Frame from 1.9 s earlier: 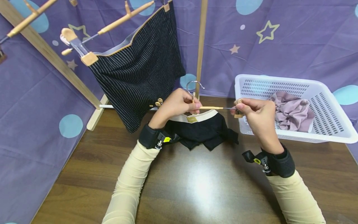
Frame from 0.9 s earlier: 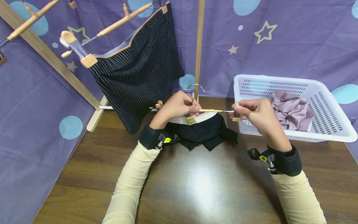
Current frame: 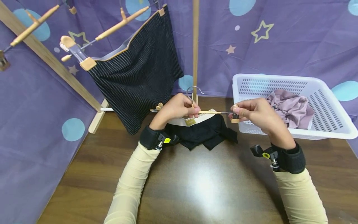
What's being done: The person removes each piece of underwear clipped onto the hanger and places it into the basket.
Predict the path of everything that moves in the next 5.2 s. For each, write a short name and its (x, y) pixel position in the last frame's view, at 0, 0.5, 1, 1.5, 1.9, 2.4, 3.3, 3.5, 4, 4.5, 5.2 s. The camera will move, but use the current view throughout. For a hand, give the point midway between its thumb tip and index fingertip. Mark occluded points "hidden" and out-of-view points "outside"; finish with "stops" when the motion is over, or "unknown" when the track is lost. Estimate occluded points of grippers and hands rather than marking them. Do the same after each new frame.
wooden clip hanger: (196, 112) (196, 113) (196, 119) (198, 128) (198, 130) (199, 133) (201, 141) (201, 139) (199, 138) (201, 136) (203, 130)
black underwear with cream waistband: (200, 131) (200, 131) (199, 133) (200, 137) (200, 138) (200, 142) (202, 149) stops
left hand: (194, 112) (194, 114) (195, 121) (196, 132) (197, 133) (197, 137) (201, 144) (199, 144) (199, 139) (201, 133) (204, 130)
right hand: (228, 110) (228, 110) (228, 111) (228, 112) (229, 112) (228, 113) (226, 107) (227, 104) (227, 104) (227, 104) (222, 120)

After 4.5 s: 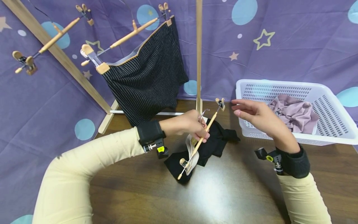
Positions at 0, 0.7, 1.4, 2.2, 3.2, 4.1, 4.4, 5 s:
wooden clip hanger: (203, 137) (206, 132) (207, 130) stops
black underwear with cream waistband: (204, 151) (205, 149) (202, 155) (190, 165) (188, 166) stops
right hand: (229, 107) (223, 122) (193, 153) (188, 160) stops

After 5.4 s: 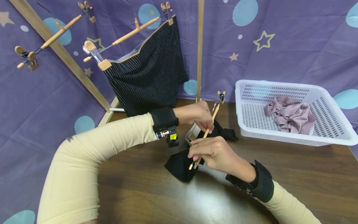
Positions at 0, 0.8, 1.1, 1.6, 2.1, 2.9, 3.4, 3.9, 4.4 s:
wooden clip hanger: (209, 126) (213, 124) (213, 124) (213, 125) (212, 125) (209, 123) (204, 120) (202, 113) (202, 108)
black underwear with cream waistband: (186, 164) (189, 155) stops
left hand: (208, 129) (213, 125) (212, 123) (213, 125) (212, 124) (208, 123) (204, 119) (203, 113) (203, 108)
right hand: (186, 154) (190, 152) (190, 151) (188, 155) (187, 154) (190, 149) (209, 128) (213, 122) (206, 126)

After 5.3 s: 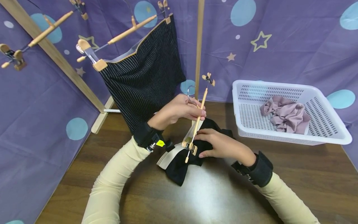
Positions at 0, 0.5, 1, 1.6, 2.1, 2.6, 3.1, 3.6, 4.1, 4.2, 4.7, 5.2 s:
wooden clip hanger: (200, 112) (202, 115) (203, 120) (198, 118) (200, 118) (199, 118) (199, 117) (199, 118) (200, 118) (200, 118) (201, 118) (202, 120)
black underwear with cream waistband: (199, 147) (196, 148) (198, 152) (200, 156) (200, 158) (201, 159) (202, 160) (217, 154) (239, 125) (245, 118) (274, 84) (282, 72)
left hand: (201, 113) (203, 115) (203, 121) (198, 121) (199, 121) (199, 121) (198, 121) (198, 122) (199, 122) (199, 122) (200, 122) (202, 124)
right hand: (193, 147) (192, 153) (198, 158) (201, 161) (202, 161) (200, 157) (204, 151) (218, 138) (247, 110) (254, 103) (290, 64) (300, 50)

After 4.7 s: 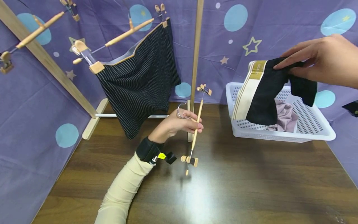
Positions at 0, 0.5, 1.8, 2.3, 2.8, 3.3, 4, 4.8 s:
wooden clip hanger: (199, 121) (200, 123) (201, 125) (201, 125) (201, 125) (202, 125) (201, 126) (201, 130)
black underwear with cream waistband: (270, 87) (277, 75) (265, 90) (261, 97) (256, 105) (255, 113) stops
left hand: (198, 125) (199, 126) (200, 128) (201, 129) (200, 128) (201, 129) (201, 130) (201, 132)
right hand: (283, 68) (292, 55) (272, 76) (265, 84) (258, 94) (253, 103) (252, 106) (251, 111)

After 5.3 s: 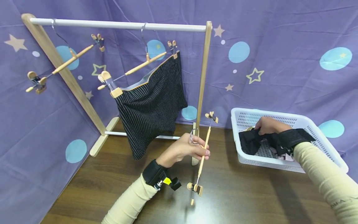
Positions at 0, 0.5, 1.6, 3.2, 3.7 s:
wooden clip hanger: (205, 149) (205, 147) (201, 133) (95, 7) (86, 16)
black underwear with cream waistband: (257, 139) (258, 139) (267, 151) stops
left hand: (205, 151) (204, 150) (202, 137) (97, 18) (89, 25)
right hand: (255, 134) (255, 130) (241, 101) (195, 78) (194, 78)

